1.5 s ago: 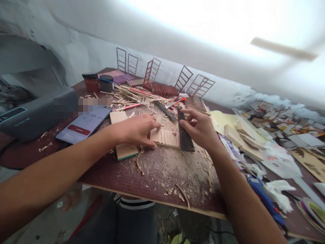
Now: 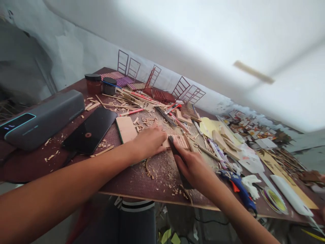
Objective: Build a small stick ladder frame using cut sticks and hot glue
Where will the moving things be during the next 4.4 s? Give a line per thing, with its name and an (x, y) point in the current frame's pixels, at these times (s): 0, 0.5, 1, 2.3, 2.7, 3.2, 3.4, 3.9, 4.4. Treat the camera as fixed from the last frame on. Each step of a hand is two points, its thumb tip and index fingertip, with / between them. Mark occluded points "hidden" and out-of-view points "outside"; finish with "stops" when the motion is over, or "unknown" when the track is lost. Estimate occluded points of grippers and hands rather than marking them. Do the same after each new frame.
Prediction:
grooved wooden block: (174, 142) (168, 141) (167, 140) (167, 143) stops
dark flat metal blade: (180, 163) (183, 154) (190, 164) (219, 119) hidden hidden hidden (259, 130) (259, 130)
pair of bamboo chopsticks: hidden hidden hidden hidden hidden (168, 99) (176, 92) hidden hidden
left hand: (167, 147)/(160, 146) (164, 148)/(160, 146) (165, 148)/(160, 146) (154, 140)/(162, 135) (162, 114)/(163, 112) (155, 94)/(152, 96) (162, 86)/(161, 88) (165, 99)/(162, 99) (144, 101)/(147, 103)
right hand: (177, 156)/(172, 141) (175, 144)/(170, 133) (181, 157)/(174, 142) (202, 120)/(204, 115) (199, 120)/(198, 116) (200, 119)/(197, 117) (199, 119)/(199, 112) (189, 121)/(186, 118) (187, 121)/(187, 115)

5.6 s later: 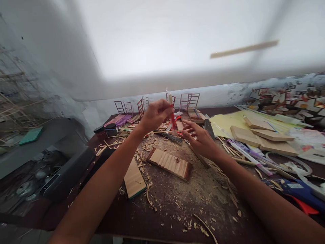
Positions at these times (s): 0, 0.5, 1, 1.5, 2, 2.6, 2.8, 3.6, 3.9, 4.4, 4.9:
pair of bamboo chopsticks: (172, 113) (166, 112) (172, 116) (171, 116) (168, 116) (157, 120) (153, 122) (161, 128) (163, 129) (165, 131) (166, 131)
red and clear chopstick wrapper: (173, 119) (169, 115) (177, 121) (181, 121) (181, 122) (194, 124) (191, 125) hidden hidden hidden hidden
left hand: (173, 110)/(170, 112) (161, 96)/(161, 102) (177, 108)/(175, 115) (159, 106)/(156, 111) (155, 105)/(153, 111) (134, 117)/(134, 120) (131, 119)/(132, 121) (144, 123)/(143, 127) (146, 126)/(146, 131) (150, 128)/(146, 134) (150, 126)/(147, 135)
right hand: (182, 131)/(180, 123) (184, 129)/(185, 140) (185, 129)/(188, 141) (194, 125)/(200, 138) (196, 124)/(202, 138) (227, 109)/(215, 119) (204, 116)/(202, 127) (183, 129)/(185, 135) (186, 127)/(186, 133) (188, 128)/(188, 134) (188, 127)/(189, 134)

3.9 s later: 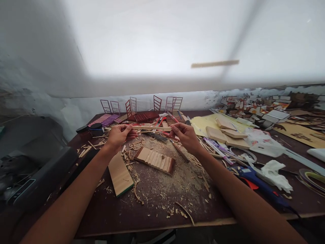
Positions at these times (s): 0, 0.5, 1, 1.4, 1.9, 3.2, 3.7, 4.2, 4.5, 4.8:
green-edged wooden board: (120, 173) (120, 173) (120, 173) (120, 173) (120, 173) (114, 169) (149, 170) stops
pair of bamboo chopsticks: (150, 128) (152, 129) (153, 129) (153, 131) (156, 134) (114, 145) (139, 150) (151, 165) (152, 164) (159, 164)
left hand: (134, 125)/(134, 129) (138, 126)/(134, 133) (138, 125)/(135, 133) (138, 125)/(136, 130) (142, 141)/(139, 143) (97, 163)/(93, 167) (118, 163)/(116, 168) (137, 168)/(133, 172) (139, 166)/(142, 167) (140, 168)/(142, 170)
right hand: (171, 126)/(171, 131) (172, 127)/(172, 132) (173, 126)/(173, 132) (172, 127)/(172, 132) (172, 127)/(172, 131) (108, 190)/(116, 168) (150, 185)/(155, 176) (158, 164)/(157, 167) (158, 165)/(156, 167) (172, 142)/(171, 142)

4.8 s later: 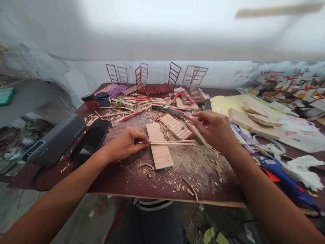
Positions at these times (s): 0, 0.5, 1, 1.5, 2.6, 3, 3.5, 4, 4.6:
pair of bamboo chopsticks: (171, 143) (168, 144) (162, 144) (163, 143) (163, 141) (161, 141) (163, 140) (161, 141) (159, 142)
slim metal chisel: (196, 133) (196, 133) hidden hidden hidden hidden (192, 132) (208, 112) (171, 115)
left hand: (149, 144)/(151, 147) (147, 145)/(149, 143) (148, 144)/(148, 147) (146, 143)/(145, 147) (146, 144)/(146, 147) (144, 146)/(145, 146) (145, 146)/(148, 142) (146, 134)/(146, 133) (152, 143)/(154, 145)
right hand: (189, 121)/(187, 121) (188, 130)/(187, 128) (183, 141)/(179, 137) (182, 144)/(181, 145) (182, 141)/(181, 142) (183, 139)/(182, 141) (194, 140)/(191, 131) (213, 116)/(204, 113) (172, 85)/(168, 106)

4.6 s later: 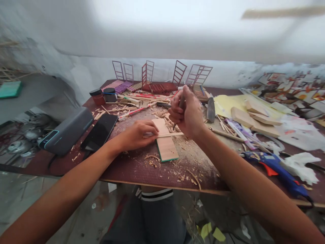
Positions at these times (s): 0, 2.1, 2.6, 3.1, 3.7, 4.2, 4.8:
pair of bamboo chopsticks: (165, 136) (156, 136) (156, 136) (165, 135) (168, 134) (163, 134) (165, 135)
slim metal chisel: (180, 108) (168, 130) (171, 125) (176, 119) (192, 112) (188, 114) (187, 116)
left hand: (159, 136)/(160, 139) (201, 113)/(186, 120) (188, 98)/(181, 110) (162, 134)/(162, 137) (163, 135)/(160, 141) (157, 127)/(157, 127) (160, 135)/(161, 138)
right hand: (183, 80)/(177, 100) (153, 114)/(167, 116) (162, 108)/(172, 119) (165, 107)/(178, 120) (179, 97)/(191, 114) (176, 105)/(192, 118) (174, 107)/(188, 121)

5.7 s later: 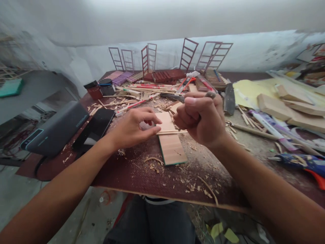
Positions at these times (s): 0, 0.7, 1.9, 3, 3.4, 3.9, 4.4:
pair of bamboo chopsticks: (170, 133) (166, 133) (160, 134) (160, 134) (160, 134) (160, 133) (165, 133)
slim metal chisel: (202, 107) (190, 115) (177, 124) hidden (194, 117) stops
left hand: (160, 126)/(162, 125) (167, 133)/(168, 138) (290, 80)/(229, 98) (262, 83)/(227, 106) (163, 115)/(169, 114) (153, 121)/(158, 124) (164, 134)/(164, 136)
right hand: (181, 100)/(206, 116) (179, 94)/(195, 119) (165, 98)/(183, 112) (178, 94)/(187, 114) (181, 96)/(194, 120) (177, 95)/(195, 117) (182, 94)/(197, 117)

